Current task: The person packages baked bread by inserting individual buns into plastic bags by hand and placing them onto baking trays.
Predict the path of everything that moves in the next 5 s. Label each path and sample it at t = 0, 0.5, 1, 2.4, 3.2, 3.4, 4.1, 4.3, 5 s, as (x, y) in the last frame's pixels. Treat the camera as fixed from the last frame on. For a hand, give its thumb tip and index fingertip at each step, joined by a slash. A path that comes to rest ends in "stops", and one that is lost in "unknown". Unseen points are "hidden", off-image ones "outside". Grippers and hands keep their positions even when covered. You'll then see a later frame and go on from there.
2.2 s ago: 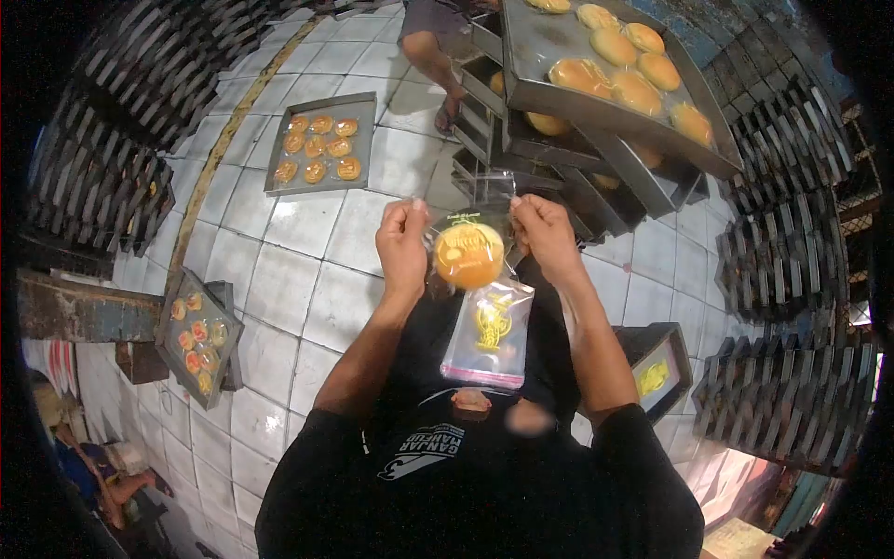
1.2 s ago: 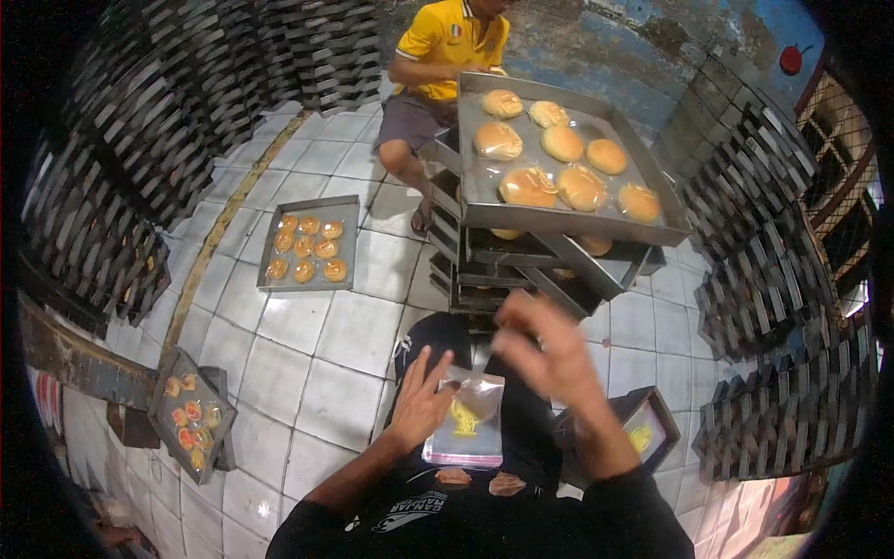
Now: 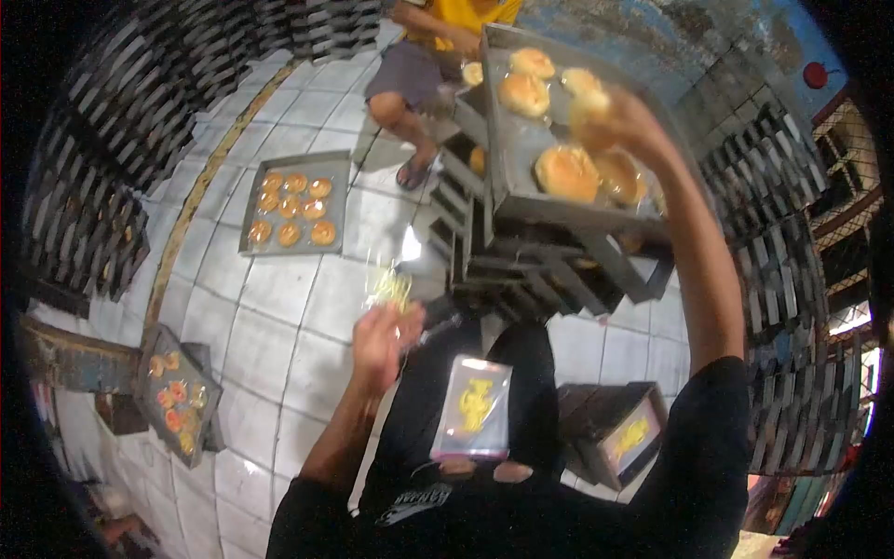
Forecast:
round golden bun: (592, 112) (507, 337) (447, 340) (444, 297) (460, 354) (456, 320) (620, 92) (592, 117) (592, 117)
clear printed plastic bag: (391, 291) (456, 261) (427, 304) (443, 306) (459, 341) (455, 317) (618, 92) (592, 117) (592, 117)
clear printed plastic bag: hidden hidden hidden hidden hidden hidden hidden (473, 411) (406, 341)
left hand: (392, 305)/(402, 307) (469, 289)/(490, 289) (430, 340)/(460, 327) (398, 299)/(445, 293) (439, 311)/(451, 320) (418, 332)/(423, 342) (504, 373)/(497, 331) (460, 406)/(469, 390) (387, 350)/(395, 363)
right hand: (587, 120)/(593, 101) (520, 365)/(533, 347) (478, 387)/(469, 352) (442, 397)/(455, 393) (497, 320)/(494, 336) (513, 324)/(513, 346) (678, 248)/(706, 223) (518, 395)/(525, 372) (639, 118)/(655, 127)

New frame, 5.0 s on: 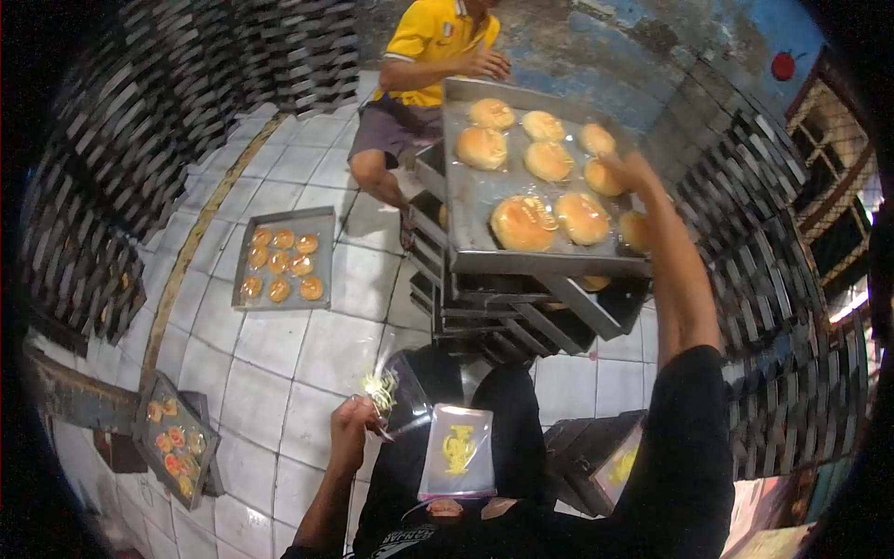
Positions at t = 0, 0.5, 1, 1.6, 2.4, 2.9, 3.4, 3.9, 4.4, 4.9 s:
round golden bun: (603, 175) (532, 300) (419, 370) (426, 325) (448, 385) (443, 382) (319, 230) (327, 256) stops
round golden bun: hidden hidden (587, 264) (587, 264) (587, 264) (587, 264) (587, 264) (587, 264) (586, 268) (618, 320)
clear printed plastic bag: (387, 391) (405, 320) (409, 337) (428, 349) (444, 392) (439, 396) (296, 261) (315, 295) hidden hidden
clear printed plastic bag: hidden hidden hidden hidden hidden hidden hidden (468, 458) (421, 388) (437, 339)
left hand: (366, 400)/(375, 412) (388, 332)/(398, 330) (409, 366)/(434, 361) (392, 349)/(434, 336) (416, 366)/(427, 372) (401, 404)/(406, 414) (445, 438)/(436, 403) (462, 472)/(470, 450) (402, 400)/(413, 406) (424, 345)/(432, 344)
right hand: (600, 154)/(618, 159) (526, 358)/(541, 313) (439, 447)/(432, 417) (439, 437)/(441, 429) (454, 388)/(460, 388) (465, 421)/(459, 435) (298, 470)/(280, 421) (512, 483)/(510, 460) (581, 247)/(582, 227) (625, 358)/(624, 312)

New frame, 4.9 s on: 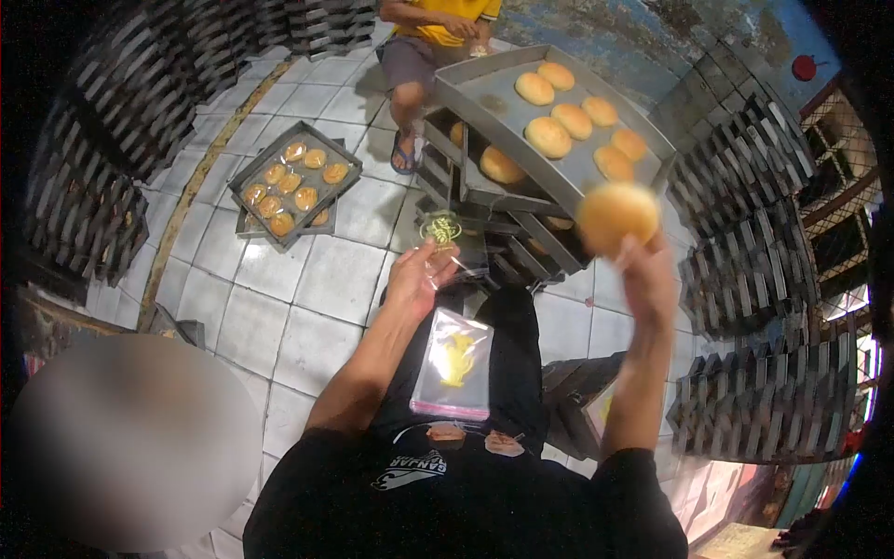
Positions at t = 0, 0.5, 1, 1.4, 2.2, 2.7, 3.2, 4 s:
round golden bun: (617, 218) (462, 281) (437, 251) (411, 248) (398, 254) (413, 264) (428, 311) (443, 308)
clear printed plastic bag: (443, 235) (454, 256) (440, 251) (412, 256) (401, 269) (414, 275) (429, 311) (443, 311)
left hand: (430, 239)/(437, 241) (445, 259)/(469, 262) (424, 252)/(437, 242) (376, 237)/(417, 230) (359, 245)/(401, 234) (378, 255)/(417, 247) (401, 270)/(415, 259) (411, 305)/(417, 316)
right hand: (624, 237)/(622, 205) (476, 308)/(481, 278) (450, 293)/(441, 257) (435, 404)/(437, 404) (451, 336)/(458, 330) (434, 333)/(441, 321) (453, 322)/(460, 307) (465, 333)/(461, 338)

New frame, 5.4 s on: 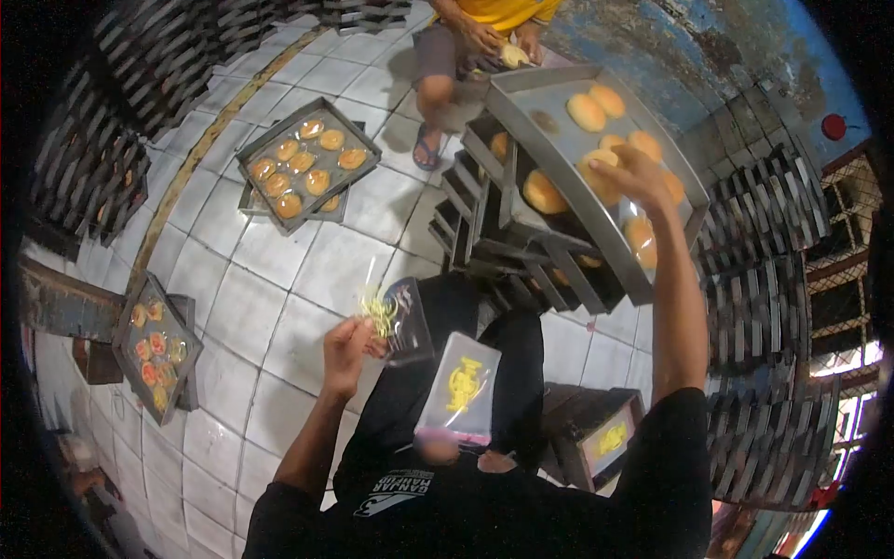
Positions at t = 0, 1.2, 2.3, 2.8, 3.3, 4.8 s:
round golden bun: (599, 175) (445, 291) (465, 313) (465, 316) (460, 329) (596, 179)
clear printed plastic bag: (387, 313) (448, 273) (464, 301) (465, 304) (459, 319) (596, 179)
left hand: (368, 320)/(378, 327) (446, 285)/(467, 271) (467, 298)/(474, 289) (460, 278)/(464, 292) (447, 267)/(457, 284) (464, 379)/(474, 358)
right hand: (589, 165)/(606, 159) (475, 343)/(469, 311) (499, 310)/(499, 301) (511, 308)/(510, 307) (492, 307)/(492, 319) (518, 383)/(530, 358)

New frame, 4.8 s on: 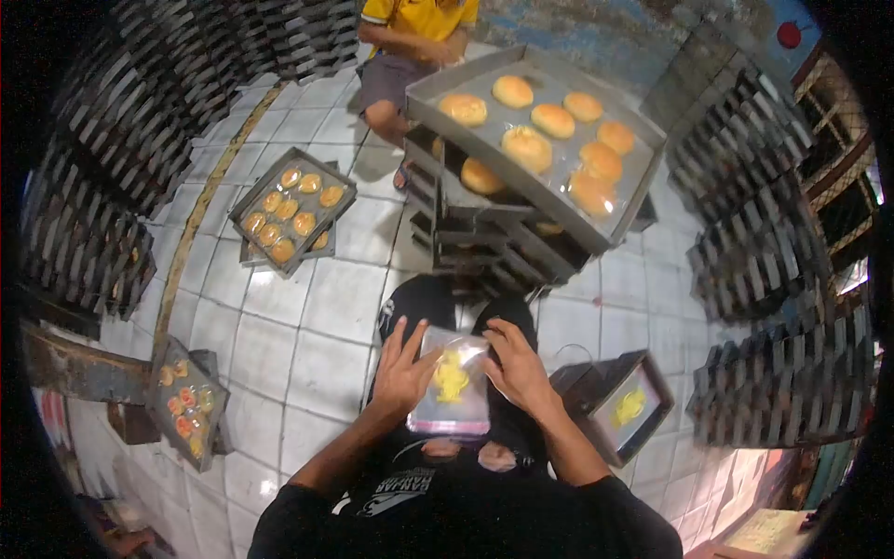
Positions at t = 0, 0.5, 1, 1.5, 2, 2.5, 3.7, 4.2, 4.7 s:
round golden bun: (601, 161) (601, 161) (599, 158) (529, 255) (416, 303) (424, 277) (391, 267) (397, 273) (394, 286)
clear printed plastic bag: (451, 375) (436, 308) (416, 305) (438, 243) (411, 268) (428, 267) (400, 279) (400, 286) (400, 295)
left hand: (437, 362)/(441, 340) (427, 341)/(434, 346) (394, 317)/(404, 317) (423, 240)/(429, 244) (406, 275)/(431, 275) (410, 277)/(423, 264) (356, 263)/(391, 249) (364, 269)/(398, 257) (364, 280)/(403, 271)
right hand: (485, 356)/(491, 328) (528, 355)/(529, 338) (589, 152)/(600, 140) (525, 270)/(536, 233) (430, 341)/(426, 301) (435, 318)/(423, 285) (415, 378)/(422, 372) (412, 384)/(420, 377) (428, 369)/(429, 351)

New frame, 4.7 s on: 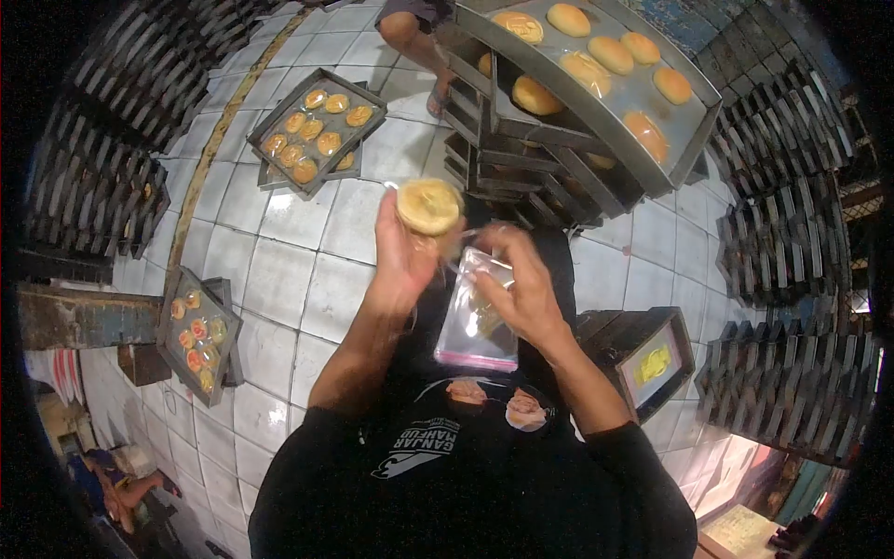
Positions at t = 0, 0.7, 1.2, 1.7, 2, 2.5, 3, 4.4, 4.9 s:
round golden bun: (429, 205) (472, 231) (501, 223) (656, 95) stops
round golden bun: (610, 55) (610, 55) (610, 55) (610, 55) (610, 55) (609, 55) (622, 51) (472, 191) (444, 192)
clear printed plastic bag: (432, 217) (473, 215) (498, 232) (656, 95) stops
clear printed plastic bag: hidden hidden hidden (492, 308) (505, 318) (457, 236) (439, 178) (472, 198) (445, 202)
left hand: (400, 192)/(445, 185) (431, 186)/(437, 194) (446, 212)/(451, 217) (469, 292)/(479, 273) (486, 306)/(491, 303) (446, 237)/(450, 248) (421, 179)/(433, 178) (418, 173)/(470, 168) (403, 179)/(445, 169)
right hand: (472, 296)/(475, 274) (508, 184)/(511, 208) (534, 247)/(518, 244) (549, 299)/(563, 268) (561, 307)/(561, 277) (595, 31)/(611, 26) (617, 62)/(622, 49) (461, 301)/(470, 295) (453, 353)/(470, 348)

